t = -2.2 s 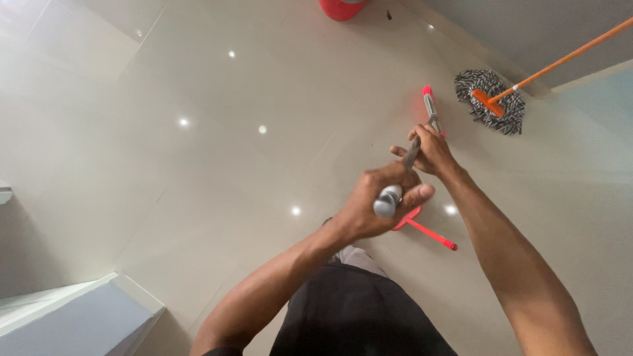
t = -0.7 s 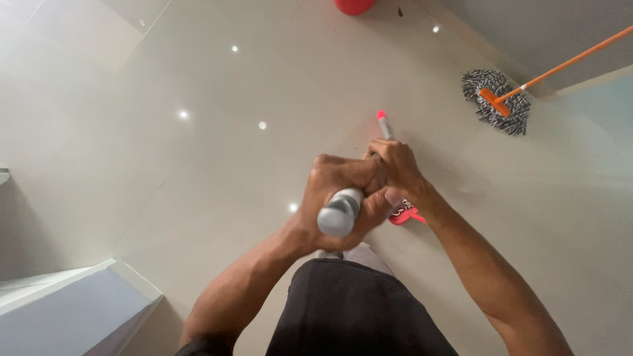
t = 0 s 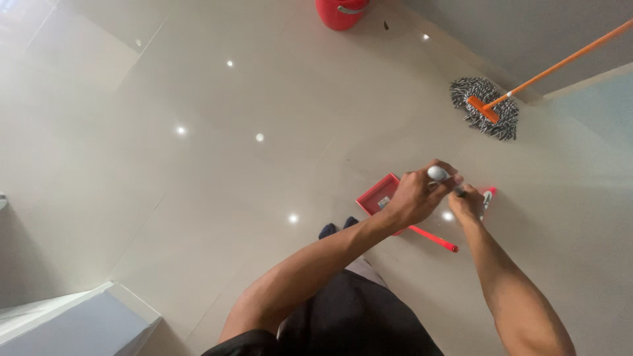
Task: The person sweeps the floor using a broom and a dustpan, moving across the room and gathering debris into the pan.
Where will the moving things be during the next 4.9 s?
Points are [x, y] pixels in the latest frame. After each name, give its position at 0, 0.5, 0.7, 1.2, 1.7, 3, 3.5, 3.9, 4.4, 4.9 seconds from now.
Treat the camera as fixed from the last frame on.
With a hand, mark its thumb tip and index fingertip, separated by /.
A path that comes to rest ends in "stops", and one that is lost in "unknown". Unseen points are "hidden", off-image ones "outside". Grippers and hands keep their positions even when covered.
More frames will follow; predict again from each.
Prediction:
broom with gray handle and pink-orange bristles: [459, 191] [389, 165] [357, 170] [370, 166] [365, 159] [429, 205] [410, 188] [416, 205] [406, 212] [445, 227]
left hand: [460, 182]/[453, 175] [419, 182]/[399, 186] [408, 199]/[379, 204] [419, 222]/[402, 210] [431, 181]/[432, 157] [410, 201]/[412, 195] [392, 176]/[397, 170] [392, 203]/[399, 194] [393, 212]/[388, 204] [431, 228]/[428, 217]
right hand: [452, 185]/[459, 194] [368, 167]/[382, 171] [348, 186]/[358, 178] [353, 150]/[358, 148] [393, 176]/[416, 131] [528, 217]/[510, 254] [461, 214]/[451, 238] [516, 214]/[502, 253] [476, 226]/[498, 257] [557, 256]/[565, 295]

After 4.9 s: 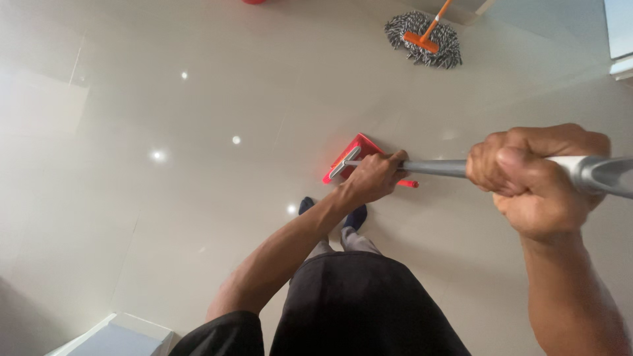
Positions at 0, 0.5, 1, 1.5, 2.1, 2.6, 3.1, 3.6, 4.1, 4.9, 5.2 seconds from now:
broom with gray handle and pink-orange bristles: [415, 166] [375, 142] [377, 126] [413, 133] [384, 150] [396, 145] [403, 169] [366, 134] [333, 129] [324, 128] [332, 132]
red dustpan: [368, 151] [368, 151] [368, 151] [368, 151] [368, 151] [368, 151] [368, 151] [368, 151] [364, 152] [389, 186] [379, 185]
left hand: [408, 174]/[403, 163] [359, 158]/[357, 146] [369, 134]/[362, 126] [396, 139]/[397, 131] [361, 151]/[362, 144] [369, 147]/[371, 136] [387, 173]/[385, 161] [353, 140]/[347, 130] [321, 141]/[315, 137] [323, 141]/[313, 141] [323, 146]/[316, 143]
right hand: [515, 156]/[532, 193] [508, 105]/[486, 128] [458, 55]/[456, 109] [521, 87]/[510, 113] [493, 109]/[474, 163] [583, 122]/[543, 147] [495, 145]/[498, 194] [411, 138]/[413, 144] [387, 180]/[391, 175] [429, 222]/[431, 219] [424, 228]/[427, 226]

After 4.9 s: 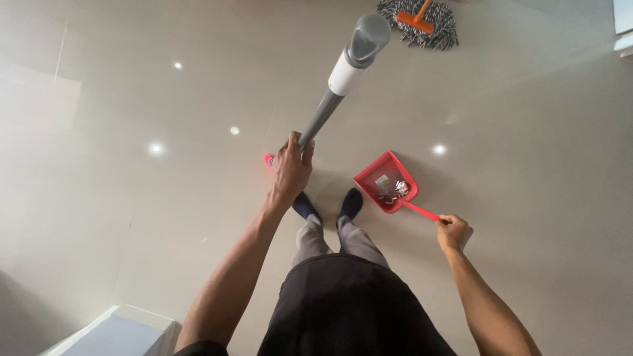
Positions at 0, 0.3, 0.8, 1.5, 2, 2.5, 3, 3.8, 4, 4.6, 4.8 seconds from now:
broom with gray handle and pink-orange bristles: [312, 130] [318, 134] [322, 147] [286, 164] [280, 162] [249, 163] [246, 189] [225, 174] [222, 158] [264, 182] [295, 177]
red dustpan: [388, 184] [380, 184] [357, 195] [318, 211] [289, 206] stops
left hand: [311, 143]/[302, 144] [310, 148]/[304, 146] [305, 151]/[305, 143] [273, 150]/[279, 148] [267, 148]/[272, 144] [262, 146]/[267, 144] [270, 186]/[274, 180] [259, 182]/[264, 176] [256, 168]/[259, 163] [284, 186]/[285, 179] [280, 176]/[280, 167]
right hand: [437, 218]/[440, 215] [433, 225]/[436, 222] [415, 244]/[418, 243] [355, 272]/[358, 274] [300, 233]/[332, 209] [219, 204]/[236, 234] [201, 213]/[210, 245] [167, 163]/[177, 209] [168, 160]/[180, 200] [246, 198]/[251, 223] [354, 190]/[352, 187]

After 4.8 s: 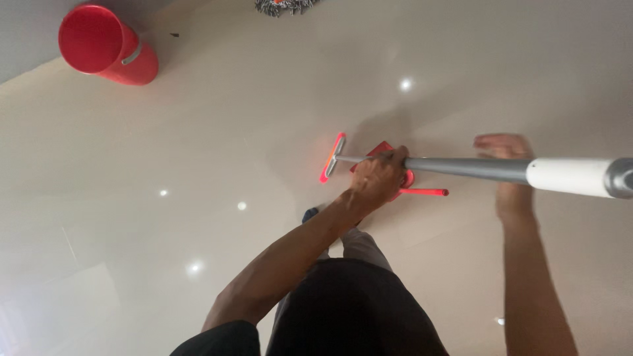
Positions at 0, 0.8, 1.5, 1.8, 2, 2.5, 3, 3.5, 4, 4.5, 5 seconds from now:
broom with gray handle and pink-orange bristles: [419, 164] [364, 135] [321, 111] [271, 78] [253, 71] [239, 65] [251, 66] [273, 46] outside outside [282, 16]
red dustpan: [384, 153] [397, 155] [358, 126] [335, 91] [325, 79] [314, 68] [322, 57] [343, 44] stops
left hand: [403, 171]/[399, 162] [348, 143]/[345, 137] [312, 133]/[309, 120] [269, 99]/[263, 93] [251, 91]/[245, 85] [234, 83]/[231, 77] [246, 82]/[244, 75] [269, 61]/[265, 57] [294, 3]/[278, 12] [293, 28]/[289, 39] [296, 43]/[288, 49]
right hand: [501, 144]/[488, 145] [452, 166]/[459, 169] [422, 134]/[427, 130] [403, 90]/[408, 87] [383, 69]/[387, 65] [364, 43]/[368, 37] [358, 36]/[361, 28] outside outside outside outside

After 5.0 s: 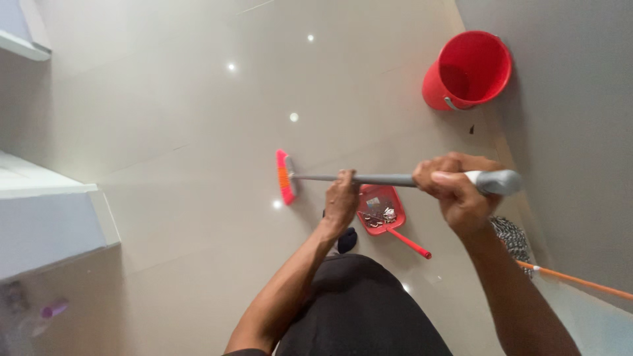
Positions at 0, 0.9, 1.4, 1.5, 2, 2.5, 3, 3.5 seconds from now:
broom with gray handle and pink-orange bristles: [368, 179] [269, 204] [332, 179] [337, 177] [234, 222] [213, 192] [234, 194] [232, 208]
left hand: [358, 180]/[353, 173] [266, 205]/[262, 194] [338, 176]/[335, 168] [338, 174]/[336, 169] [236, 217]/[234, 209] [234, 179]/[223, 179] [253, 181]/[248, 179] [245, 190]/[238, 195]
right hand: [441, 176]/[454, 193] [315, 194]/[325, 204] [391, 173]/[393, 185] [427, 157]/[432, 185] [272, 204]/[286, 225] [174, 166]/[192, 198] [225, 174]/[261, 196] [226, 198]/[244, 226]

